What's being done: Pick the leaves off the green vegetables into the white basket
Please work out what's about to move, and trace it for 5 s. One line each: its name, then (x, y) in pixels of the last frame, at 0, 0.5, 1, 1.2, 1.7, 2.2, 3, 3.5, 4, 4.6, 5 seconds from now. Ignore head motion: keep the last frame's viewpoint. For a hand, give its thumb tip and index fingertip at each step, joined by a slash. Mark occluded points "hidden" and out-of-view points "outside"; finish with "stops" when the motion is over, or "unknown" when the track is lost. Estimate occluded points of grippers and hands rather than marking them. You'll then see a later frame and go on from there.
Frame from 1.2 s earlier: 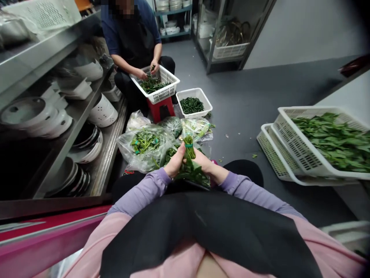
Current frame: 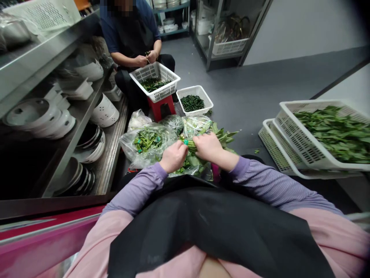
bunch of leafy green stems: (210, 142) (219, 138) (206, 150) (206, 149) (228, 139) (224, 134) (219, 139) (197, 154) (170, 151) (165, 150) (163, 150)
teal twist tie: (186, 142) (194, 138) (190, 138) (189, 138) (185, 137) (183, 131) hidden hidden hidden hidden hidden
left hand: (187, 154)/(186, 154) (176, 130)/(177, 146) unknown
right hand: (198, 146)/(197, 142) (205, 144)/(204, 139) (201, 156)/(197, 151) (203, 155)/(201, 150) (214, 143)/(215, 137) (214, 141)/(214, 136) (214, 141)/(211, 137) (193, 151)/(188, 150) (175, 149)/(173, 142) (166, 142)/(170, 143) (176, 124)/(180, 126)

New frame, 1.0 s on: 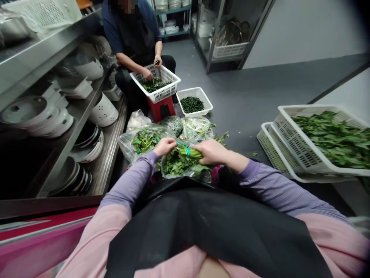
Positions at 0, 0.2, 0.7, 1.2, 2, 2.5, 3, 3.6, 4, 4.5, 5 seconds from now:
bunch of leafy green stems: (205, 151) (205, 151) (227, 141) (224, 136) (219, 141) (197, 155) (169, 152) (164, 151) stops
teal twist tie: (190, 139) (189, 139) (185, 138) (183, 132) hidden hidden hidden hidden hidden hidden hidden
right hand: (200, 158)/(197, 152) (202, 156)/(201, 151) (214, 144)/(215, 139) (213, 143)/(213, 138) (214, 143)/(210, 139) (193, 153)/(187, 151) (175, 150)/(173, 143) (166, 142)/(170, 143) (176, 125)/(180, 127) (179, 123)/(184, 125) (177, 148)/(176, 147)

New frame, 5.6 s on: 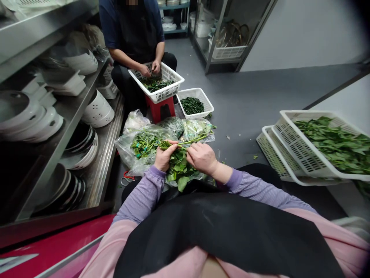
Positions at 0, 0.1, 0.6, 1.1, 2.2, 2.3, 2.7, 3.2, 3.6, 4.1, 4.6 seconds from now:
bunch of leafy green stems: (181, 161) (181, 160) (189, 152) (184, 158) (183, 155) (176, 153) (163, 149) (179, 161) (179, 163) (176, 163) (177, 165)
left hand: (177, 146)/(176, 144) (177, 146)/(176, 144) (183, 153)/(183, 150) (184, 152)/(183, 151) (175, 149)/(175, 148) (168, 144)/(167, 142) (159, 136)/(159, 137) (177, 146)/(180, 138) (178, 146)/(180, 144) (182, 149)/(183, 145) (184, 152)/(180, 154)
right hand: (187, 153)/(189, 156) (187, 154)/(189, 157) (205, 160)/(202, 163) (200, 149)/(200, 150) (200, 136)/(202, 139) (205, 131)/(208, 135) (193, 145)/(194, 145) (187, 137)/(184, 136) (181, 150)/(182, 149) (196, 142)/(200, 142) (190, 155)/(187, 156)

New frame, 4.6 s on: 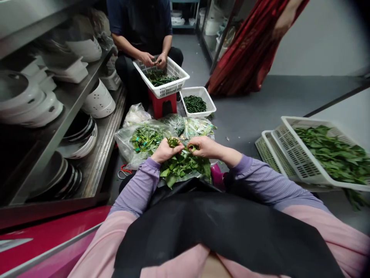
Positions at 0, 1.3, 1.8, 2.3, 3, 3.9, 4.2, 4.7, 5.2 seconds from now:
bunch of leafy green stems: (178, 161) (175, 158) (185, 153) (150, 144) (179, 158) (176, 161) (176, 162) (176, 159) (175, 158)
left hand: (186, 147)/(181, 150) (177, 144)/(174, 145) (184, 148)/(181, 151) (145, 127)/(143, 129) (175, 140)/(174, 141) (181, 144)/(182, 141) (176, 138)/(177, 139) (171, 137)/(169, 139) (174, 138)/(172, 140)

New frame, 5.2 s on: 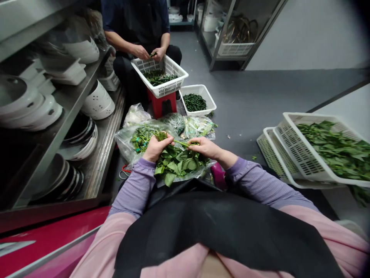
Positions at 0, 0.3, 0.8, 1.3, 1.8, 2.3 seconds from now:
bunch of leafy green stems: (174, 158) (181, 155) (151, 143) (184, 160) (187, 164) (193, 164)
left hand: (173, 138)/(171, 140) (178, 144)/(176, 146) (145, 126)/(144, 130) (183, 142)/(184, 142) (188, 146)/(190, 145) (192, 148)/(191, 147)
right hand: (188, 149)/(186, 150) (194, 137)/(195, 141) (213, 136)/(214, 138) (183, 150)/(181, 145) (189, 150)/(188, 149) (201, 152)/(198, 156)

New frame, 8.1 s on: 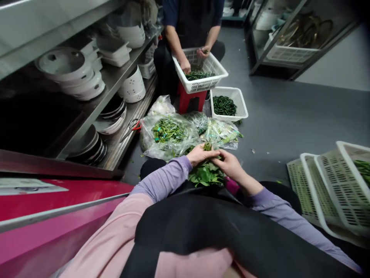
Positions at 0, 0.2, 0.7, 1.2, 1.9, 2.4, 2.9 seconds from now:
left hand: (221, 153)/(215, 152) (217, 154)/(213, 150) (215, 152)/(215, 147) (215, 149)/(213, 147) (218, 151)/(215, 152) (218, 152)/(214, 154) (212, 145)/(208, 147)
right hand: (211, 158)/(211, 155) (220, 153)/(217, 151) (230, 162)/(225, 160) (218, 148)/(218, 149) (214, 158)/(213, 165) (219, 147)/(215, 157) (225, 147)/(219, 148)

